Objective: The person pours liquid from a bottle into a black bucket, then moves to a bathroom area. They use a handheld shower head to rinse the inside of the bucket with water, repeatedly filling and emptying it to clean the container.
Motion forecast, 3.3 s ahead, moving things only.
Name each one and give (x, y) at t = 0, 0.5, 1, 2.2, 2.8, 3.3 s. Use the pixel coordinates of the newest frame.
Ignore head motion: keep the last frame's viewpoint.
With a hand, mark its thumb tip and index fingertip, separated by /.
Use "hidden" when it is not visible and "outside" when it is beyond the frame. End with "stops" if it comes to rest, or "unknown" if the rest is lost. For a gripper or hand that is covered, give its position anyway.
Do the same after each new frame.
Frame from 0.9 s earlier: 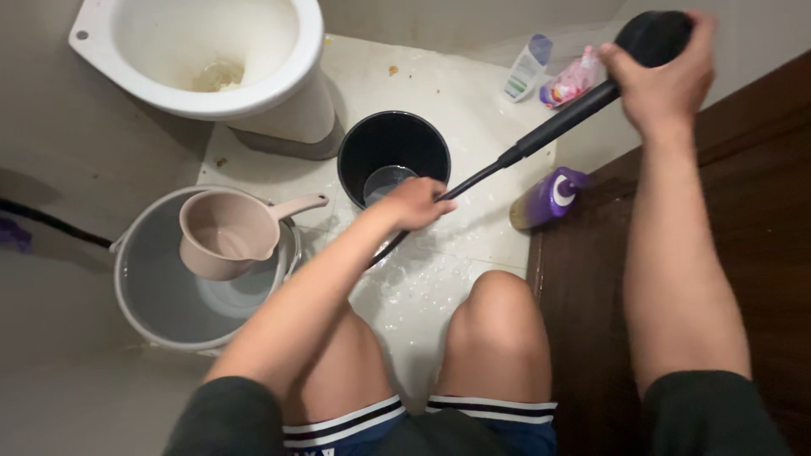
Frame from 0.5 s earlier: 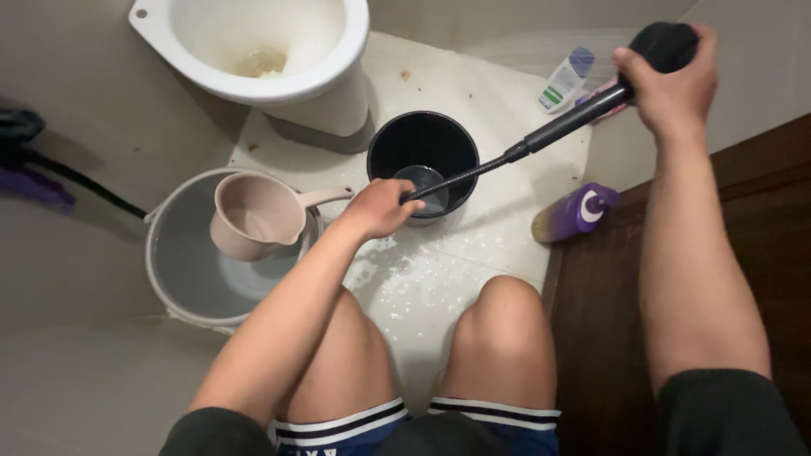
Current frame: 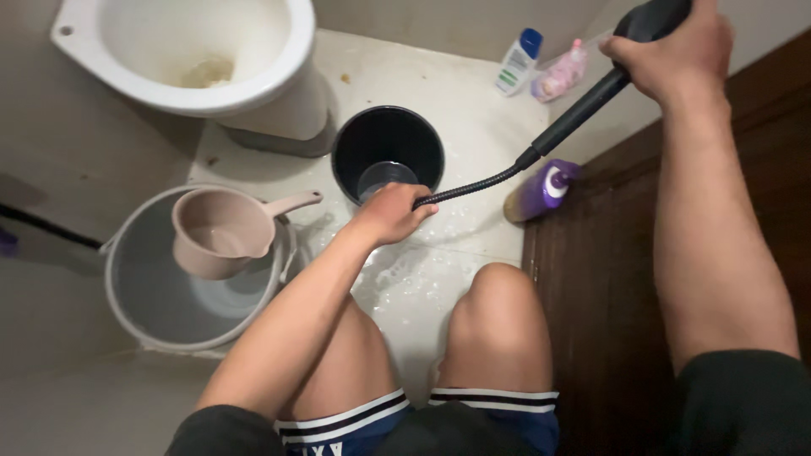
black handheld shower head with hose: (589, 104) (575, 109) (513, 89) outside outside outside
left hand: (435, 209)/(426, 207) (420, 199)/(415, 192) (371, 182)/(365, 177) (336, 221)/(328, 217) (218, 212)/(235, 212) outside/(363, 396)
right hand: (605, 48)/(668, 10) (594, 57)/(647, 30) (548, 37)/(586, 14) outside outside outside

